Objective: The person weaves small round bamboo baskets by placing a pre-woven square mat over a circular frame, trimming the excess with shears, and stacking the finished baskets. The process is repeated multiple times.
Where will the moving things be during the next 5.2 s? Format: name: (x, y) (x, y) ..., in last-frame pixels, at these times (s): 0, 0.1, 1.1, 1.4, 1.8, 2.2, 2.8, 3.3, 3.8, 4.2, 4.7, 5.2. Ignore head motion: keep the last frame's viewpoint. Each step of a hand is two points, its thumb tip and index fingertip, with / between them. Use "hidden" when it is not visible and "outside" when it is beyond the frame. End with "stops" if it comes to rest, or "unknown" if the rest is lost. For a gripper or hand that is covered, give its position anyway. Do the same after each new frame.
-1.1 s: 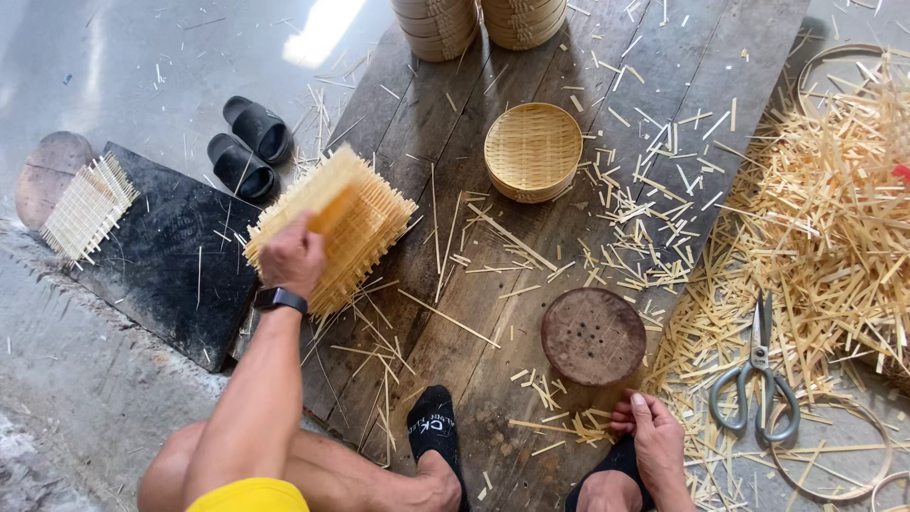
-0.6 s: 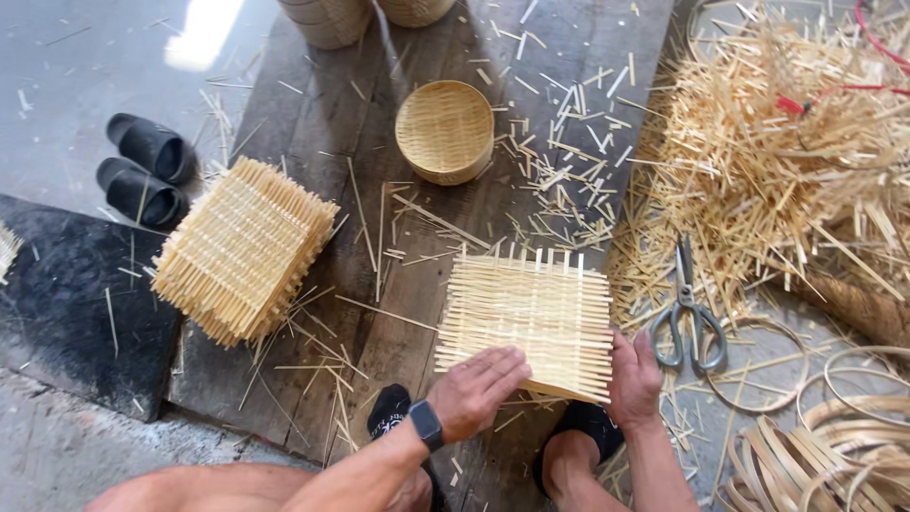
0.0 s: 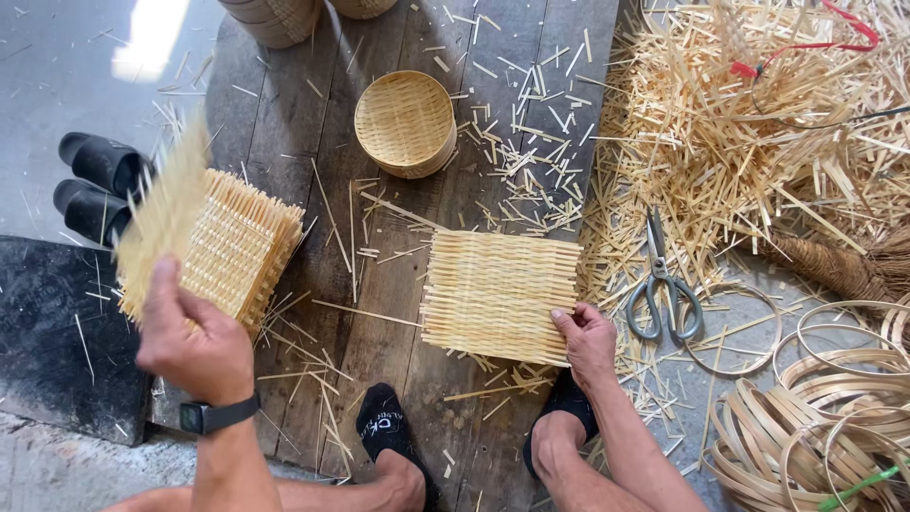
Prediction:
square woven bamboo mat: (164, 213) (178, 269) (227, 259) stops
thin bamboo ring: (732, 330) (732, 330) (748, 315) (772, 337) (592, 481) outside (469, 417) (485, 411) (501, 324) (511, 305) (526, 306) (527, 306)
left hand: (183, 285)/(166, 257) (262, 282)/(202, 256) (434, 279)/(392, 252) (398, 270)/(367, 247) (551, 290)/(574, 298) (508, 341)/(545, 365) (418, 284)/(455, 301) (467, 279)/(461, 311) (469, 278)/(469, 272) (472, 283)/(467, 273) stops
right hand: (554, 311)/(555, 306) (555, 313)/(556, 308) (707, 349)/(716, 338) (743, 354)/(743, 342) (681, 484)/(651, 456) (563, 408)/(563, 394) (585, 327)/(565, 313) (596, 306)/(598, 359) (568, 304)/(573, 298) (568, 299)/(575, 286) (576, 295)/(581, 284) (576, 294)/(578, 283)

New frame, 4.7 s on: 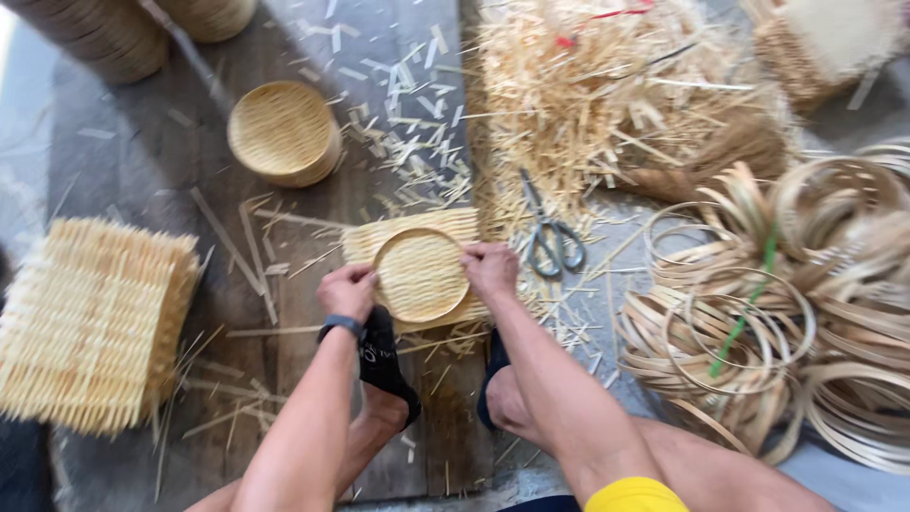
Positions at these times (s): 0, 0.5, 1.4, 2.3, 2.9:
square woven bamboo mat: (417, 269) (417, 269) (397, 254) (402, 269) (432, 239)
thin bamboo ring: (421, 274) (418, 275) (408, 261) (405, 274) hidden
left hand: (373, 275)/(368, 266) (373, 275)/(365, 266) (395, 223)/(398, 215) (396, 228)/(395, 234) (433, 253)/(423, 235)
right hand: (463, 259)/(464, 249) (462, 258)/(462, 249) (400, 319)/(381, 259) (406, 224)/(411, 238) (597, 232)/(601, 230)

